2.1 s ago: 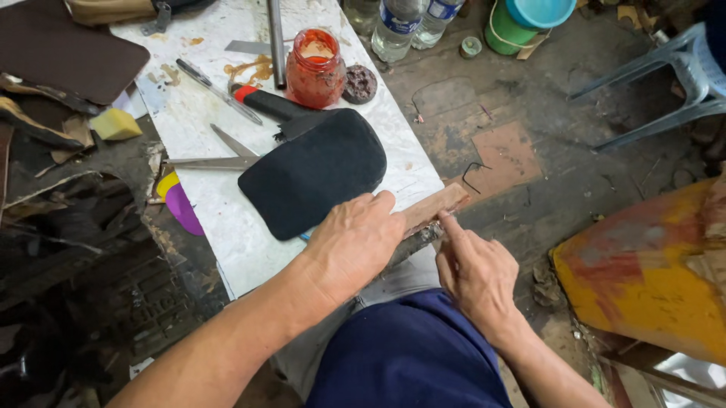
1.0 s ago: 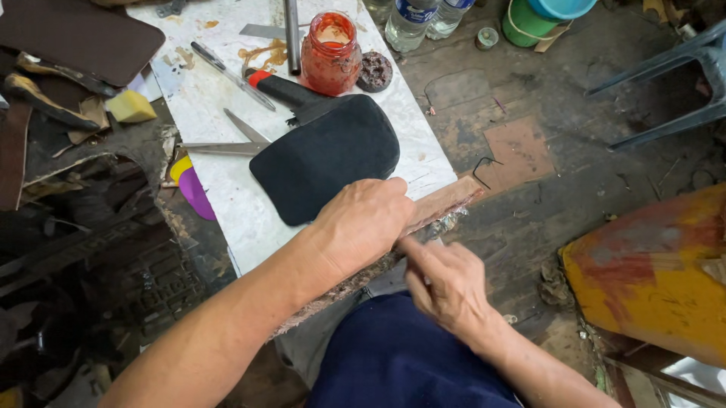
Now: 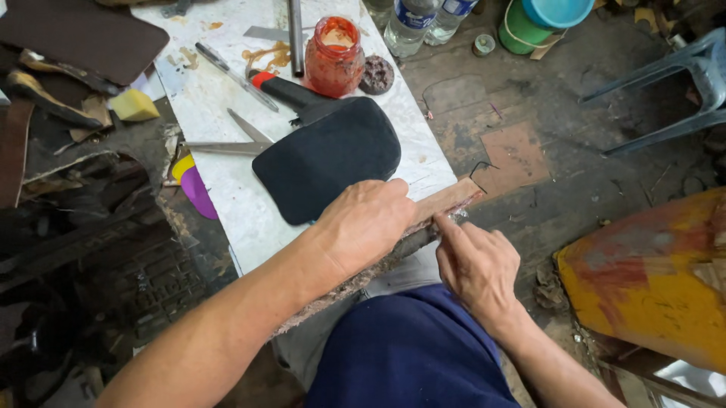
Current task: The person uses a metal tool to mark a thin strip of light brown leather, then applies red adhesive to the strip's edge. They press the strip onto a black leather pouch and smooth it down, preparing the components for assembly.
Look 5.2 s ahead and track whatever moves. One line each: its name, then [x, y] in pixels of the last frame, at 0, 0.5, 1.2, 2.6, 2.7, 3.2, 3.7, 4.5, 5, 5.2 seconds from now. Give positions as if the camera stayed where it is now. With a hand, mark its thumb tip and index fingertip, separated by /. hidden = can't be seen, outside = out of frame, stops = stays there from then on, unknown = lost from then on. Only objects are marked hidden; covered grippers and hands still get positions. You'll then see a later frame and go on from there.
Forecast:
light brown leather strip: [422, 211] [423, 211] [419, 215] [455, 249] [430, 218] [227, 53] [206, 66] stops
black leather pouch: [327, 156] [327, 156] [327, 156] [327, 156] [327, 156] [327, 156] [327, 156] [319, 164] [339, 183] [389, 191]
left hand: [399, 212]/[396, 227] [401, 211]/[395, 229] [404, 216]/[393, 229] [403, 266]/[405, 260] [373, 252]/[377, 245] [224, 37]/[226, 27] [297, 135]/[295, 103] [287, 161]/[278, 138] [314, 163]/[317, 150] [348, 172]/[344, 137]
right hand: [437, 245]/[430, 221] [426, 254]/[418, 230] [464, 228]/[459, 205] [549, 183]/[554, 111] [549, 151]/[553, 75] [433, 97]/[453, 34] [376, 99]/[391, 10] [382, 94]/[410, 20] [390, 266]/[432, 112] [406, 205]/[475, 123]

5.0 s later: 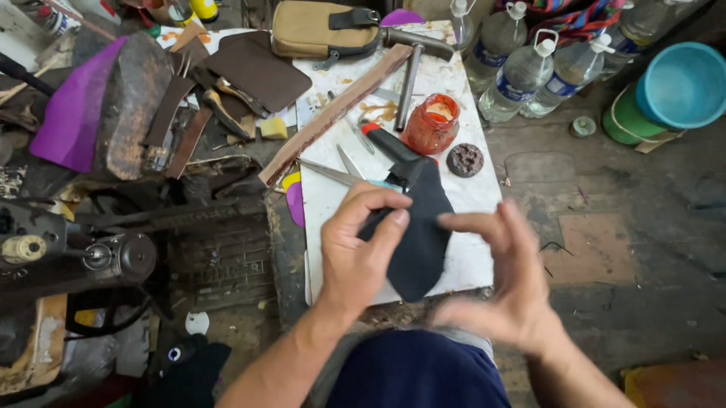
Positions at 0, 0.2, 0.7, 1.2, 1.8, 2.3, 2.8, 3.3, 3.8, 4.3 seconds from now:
black leather pouch: [417, 231] [457, 250] [485, 219] [473, 232] [472, 217] [467, 216] [460, 204] [467, 182] [467, 202] [449, 212]
left hand: [402, 210]/[408, 201] [430, 227]/[434, 200] [408, 213]/[400, 198] [422, 211]/[423, 200] [403, 210]/[408, 213] [405, 215]/[411, 217] [411, 233]/[415, 224] [428, 245]/[434, 234] [422, 243]/[427, 231] [392, 217]/[404, 210]
right hand: [440, 311]/[509, 197] [467, 264]/[546, 214] [515, 220]/[572, 172] [469, 234]/[522, 190] [475, 228]/[514, 191] [493, 226]/[552, 187] [496, 227]/[583, 198] [469, 228]/[511, 190] [462, 221]/[494, 201] [489, 231]/[486, 200]

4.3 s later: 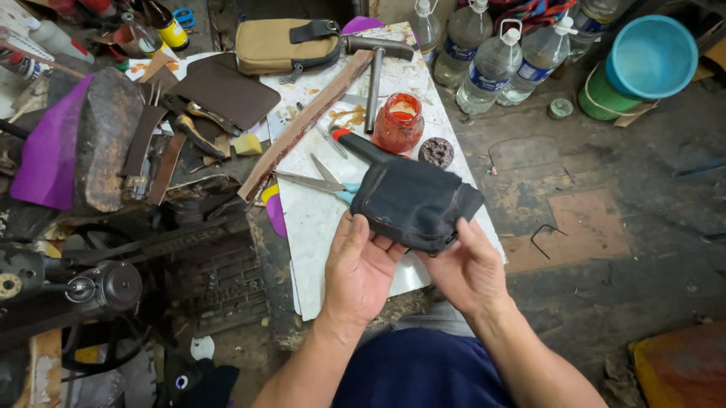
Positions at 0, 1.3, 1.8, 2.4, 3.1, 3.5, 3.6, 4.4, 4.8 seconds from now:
black leather pouch: [414, 203] [420, 205] [422, 209] [416, 216] [403, 215] [389, 215] [388, 215] [402, 223] [404, 247]
left hand: [359, 214]/[371, 206] [367, 241]/[379, 229] [385, 226]/[390, 220] [385, 221]/[384, 210] [363, 216]/[365, 208] [346, 198]/[348, 190] [347, 200]/[348, 192] [373, 233]/[372, 199] [378, 245]/[382, 203]
right hand: [455, 216]/[449, 187] [481, 215]/[504, 178] [482, 206]/[507, 163] [468, 204]/[490, 161] [463, 217]/[489, 161] [450, 232]/[468, 171] [450, 230]/[468, 170] [448, 230]/[472, 168] [462, 224]/[474, 161]

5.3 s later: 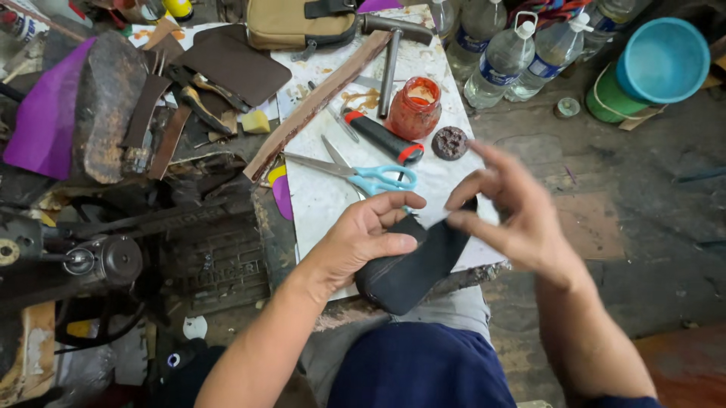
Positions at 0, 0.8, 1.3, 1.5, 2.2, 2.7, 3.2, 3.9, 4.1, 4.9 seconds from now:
black leather pouch: [415, 261] [412, 262] [464, 242] [473, 221] [473, 186] [465, 191] [463, 191] [471, 185] [474, 189] [472, 192]
left hand: [416, 246]/[420, 203] [394, 252]/[410, 220] [489, 199]/[522, 172] [518, 165]/[532, 158] [483, 245]/[497, 220] [490, 275]/[497, 222] [491, 273]/[495, 220] [494, 264]/[503, 221] [496, 268]/[505, 224] [498, 271]/[506, 227]
right hand: [454, 225]/[473, 135] [456, 224]/[456, 150] [508, 261]/[549, 220] [504, 246]/[556, 215] [556, 157]/[571, 125] [463, 102]/[418, 97] [459, 84]/[429, 64] [555, 109]/[540, 91] [586, 179]/[579, 157] [522, 219]/[508, 207]

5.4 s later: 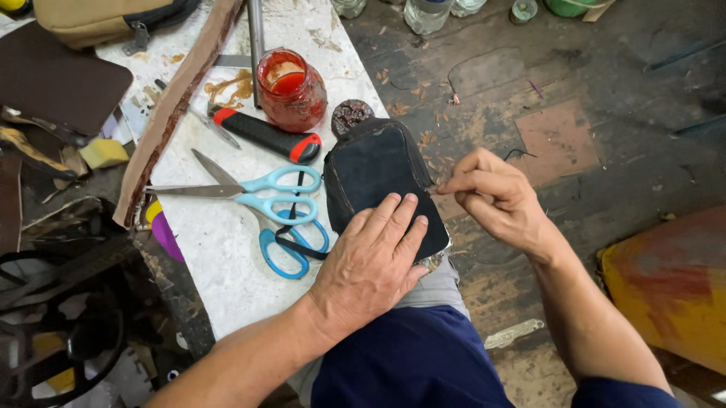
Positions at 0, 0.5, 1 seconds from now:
right hand: [459, 191]/[437, 191] [444, 194]/[425, 197] [465, 217]/[449, 230]

